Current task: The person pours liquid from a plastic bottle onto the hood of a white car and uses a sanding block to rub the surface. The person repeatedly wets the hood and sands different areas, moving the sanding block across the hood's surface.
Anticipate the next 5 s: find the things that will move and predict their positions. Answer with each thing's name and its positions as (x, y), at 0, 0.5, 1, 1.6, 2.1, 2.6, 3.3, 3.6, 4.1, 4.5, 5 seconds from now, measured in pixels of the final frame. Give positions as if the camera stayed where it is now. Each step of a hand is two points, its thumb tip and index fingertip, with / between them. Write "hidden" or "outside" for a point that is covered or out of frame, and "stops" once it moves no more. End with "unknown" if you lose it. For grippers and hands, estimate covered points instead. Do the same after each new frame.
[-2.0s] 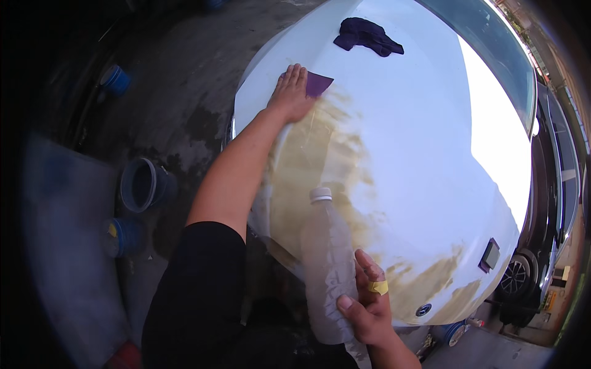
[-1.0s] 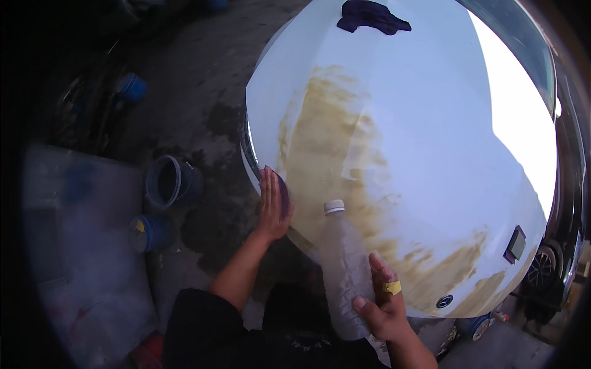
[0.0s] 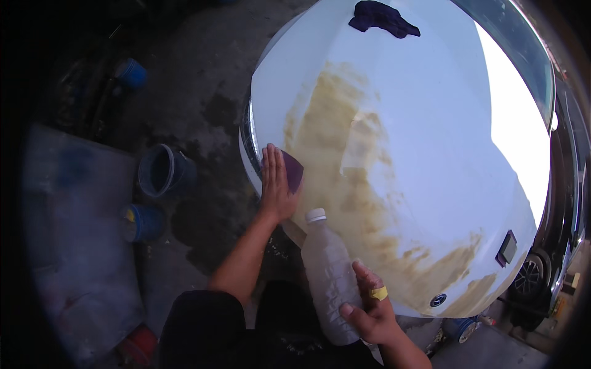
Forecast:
clear plastic water bottle with white cap: (330, 279) (351, 286) (368, 304) (374, 289) (381, 267) (385, 267) (365, 254) (362, 245) (354, 238) (353, 247) (355, 297)
purple sandpaper sheet: (288, 171) (317, 178) (339, 140) (342, 85) (374, 107) (395, 164) (353, 52) (331, 142) (332, 64) (334, 112) (328, 139)
left hand: (300, 178)/(276, 148) (317, 191)/(303, 155) (349, 153)/(324, 114) (354, 97)/(324, 66) (375, 118)/(361, 80) (382, 162)/(387, 125) (365, 73)/(352, 53) (337, 151)/(321, 109) (341, 74)/(321, 45) (337, 124)/(328, 85) (338, 151)/(318, 111)
right hand: (341, 311)/(356, 267) (361, 317)/(376, 275) (376, 331)/(392, 292) (381, 319)/(397, 277) (384, 300)/(404, 260) (385, 301)/(407, 262) (369, 291)/(391, 248) (367, 283)/(390, 238) (362, 279)/(381, 230) (363, 289)/(383, 238) (362, 328)/(378, 288)

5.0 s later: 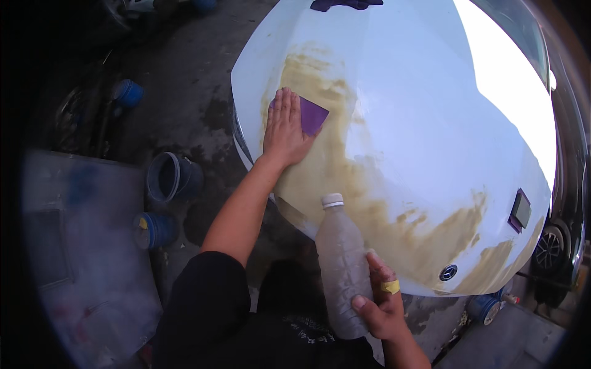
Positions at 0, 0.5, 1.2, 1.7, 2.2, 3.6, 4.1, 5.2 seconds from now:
clear plastic water bottle with white cap: (344, 268) (351, 311) (351, 293) (363, 283) (357, 273) (341, 289) (370, 346) (388, 294)
purple sandpaper sheet: (307, 114) (311, 214) (313, 181) (351, 134) (339, 87) (302, 120) (308, 193) (403, 246)
left hand: (318, 124)/(292, 91) (322, 220)/(294, 195) (326, 188)/(293, 158) (356, 145)/(338, 105) (349, 95)/(325, 62) (314, 131)/(292, 96) (324, 197)/(294, 172) (387, 271)/(396, 267)
right hand: (353, 303)/(368, 257) (360, 338)/(374, 299) (360, 322)/(375, 282) (367, 315)/(387, 274) (361, 308)/(383, 265) (346, 322)/(370, 280) outside/(393, 338) (399, 320)/(419, 278)

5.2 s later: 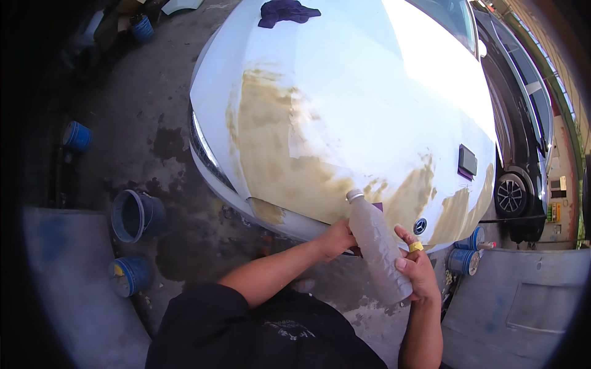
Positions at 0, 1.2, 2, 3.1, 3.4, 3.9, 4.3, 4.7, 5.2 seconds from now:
clear plastic water bottle with white cap: (379, 249) (317, 186) (291, 212) (360, 283) (382, 292) (387, 284) (406, 285) (408, 281) (395, 301)
purple sandpaper sheet: (376, 209) (314, 143) (286, 172) (371, 250) (400, 264) (406, 259) (425, 265) (427, 261) (414, 283)
left hand: (369, 234)/(375, 230) (277, 106)/(263, 79) (255, 57)/(240, 43) (349, 147)/(340, 112) (407, 219)/(415, 190) (408, 190)/(421, 165) (428, 219)/(441, 198) (439, 145)/(438, 117) (410, 248)/(428, 233)
right hand: (397, 263)/(398, 231) (328, 212)/(348, 162) (304, 240)/(321, 187) (364, 307)/(384, 271) (385, 313)/(401, 286) (390, 306)/(399, 281) (408, 304)/(413, 286) (408, 300)/(412, 279) (395, 316)/(400, 298)

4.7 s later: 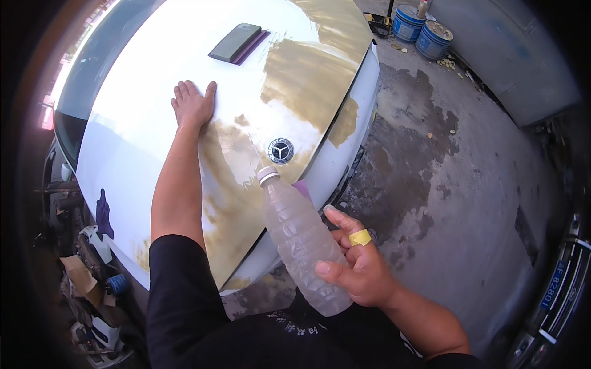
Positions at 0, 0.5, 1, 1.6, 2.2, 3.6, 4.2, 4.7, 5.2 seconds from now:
clear plastic water bottle with white cap: (305, 243) (346, 250) (340, 269) (334, 276) (341, 286) (280, 335) (271, 332) (282, 329) (294, 324)
purple sandpaper sheet: (301, 190) (346, 204) (335, 226) (332, 234) (332, 246) (266, 310) (254, 305) (231, 305) (213, 294)
left hand: (213, 84)/(185, 81) (336, 147)/(324, 116) (292, 202)/(295, 175) (292, 179)/(296, 155) (266, 207)/(264, 184) (219, 286)/(199, 280) (244, 308)/(263, 296) (231, 303)/(228, 295) (219, 291)/(211, 297)
right hand: (320, 267)/(329, 214) (359, 269)/(366, 223) (352, 284)/(353, 241) (345, 289)/(346, 250) (353, 295)/(349, 255) (285, 343)/(286, 311) (281, 341)/(275, 307) (296, 338)/(286, 304) (306, 333)/(300, 303)

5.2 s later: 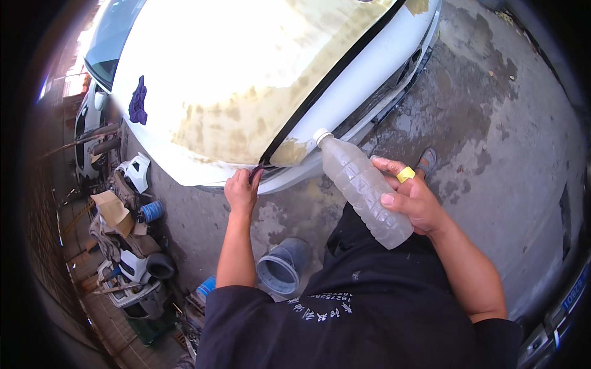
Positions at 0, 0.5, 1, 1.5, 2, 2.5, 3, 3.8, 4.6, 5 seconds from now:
clear plastic water bottle with white cap: (365, 189) (373, 184) (400, 173) (437, 147) (462, 105) (475, 92) (471, 101) (452, 123) (334, 189) (302, 184)
purple sandpaper sheet: (253, 173) (258, 159) (277, 128) (336, 49) (357, 20) (355, 26) (356, 25) (360, 34) (252, 197) (295, 192)
left hand: (261, 171)/(249, 178) (263, 156)/(251, 166) (282, 128)/(270, 135) (341, 52)/(324, 54) (366, 25)/(346, 25) (367, 27)/(347, 27) (365, 28)/(346, 30) (374, 24)/(352, 23) (254, 183)/(247, 189) (286, 187)/(290, 178)
right hand: (384, 197)/(374, 163) (392, 191)/(382, 159) (419, 180)/(406, 152) (452, 158)/(440, 129) (475, 120)/(458, 84) (490, 107)/(467, 73) (486, 111)/(461, 81) (470, 135)/(448, 98) (348, 202)/(340, 151) (310, 194)/(312, 148)

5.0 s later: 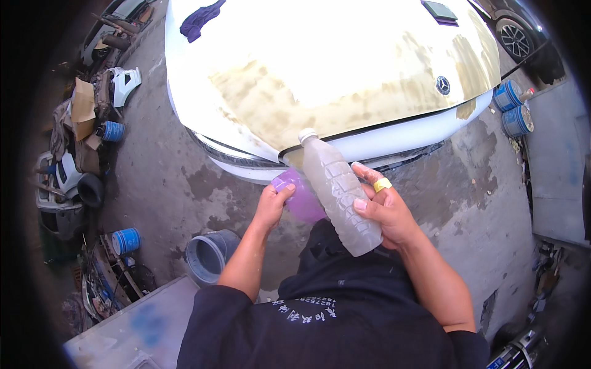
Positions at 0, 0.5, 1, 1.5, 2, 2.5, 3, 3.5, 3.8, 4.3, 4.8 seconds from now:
clear plastic water bottle with white cap: (340, 193) (335, 189) (331, 186) (317, 196) (403, 176) (468, 157) (471, 143) (471, 117) (472, 124) (457, 120) (465, 136)
purple sandpaper sheet: (297, 194) (314, 199) (306, 197) (343, 184) (380, 172) (457, 163) (459, 138) (457, 107) (460, 122) (456, 125) (452, 127)
left hand: (293, 185)/(299, 180) (296, 170)/(294, 155) (321, 138)/(307, 107) (287, 158)/(272, 136) (371, 114)/(363, 78) (419, 97)/(413, 68) (450, 106)/(453, 83) (454, 64)/(443, 38) (456, 111)/(458, 86) (349, 41)/(325, 22) (437, 60)/(425, 33)
right hand: (356, 204)/(354, 170) (343, 198)/(351, 162) (339, 197)/(347, 159) (327, 207)/(333, 170) (415, 191)/(420, 163) (483, 167)/(471, 150) (485, 154)/(477, 138) (487, 129)/(481, 120) (490, 136)/(481, 125) (475, 133)/(460, 114) (480, 148)/(471, 133)

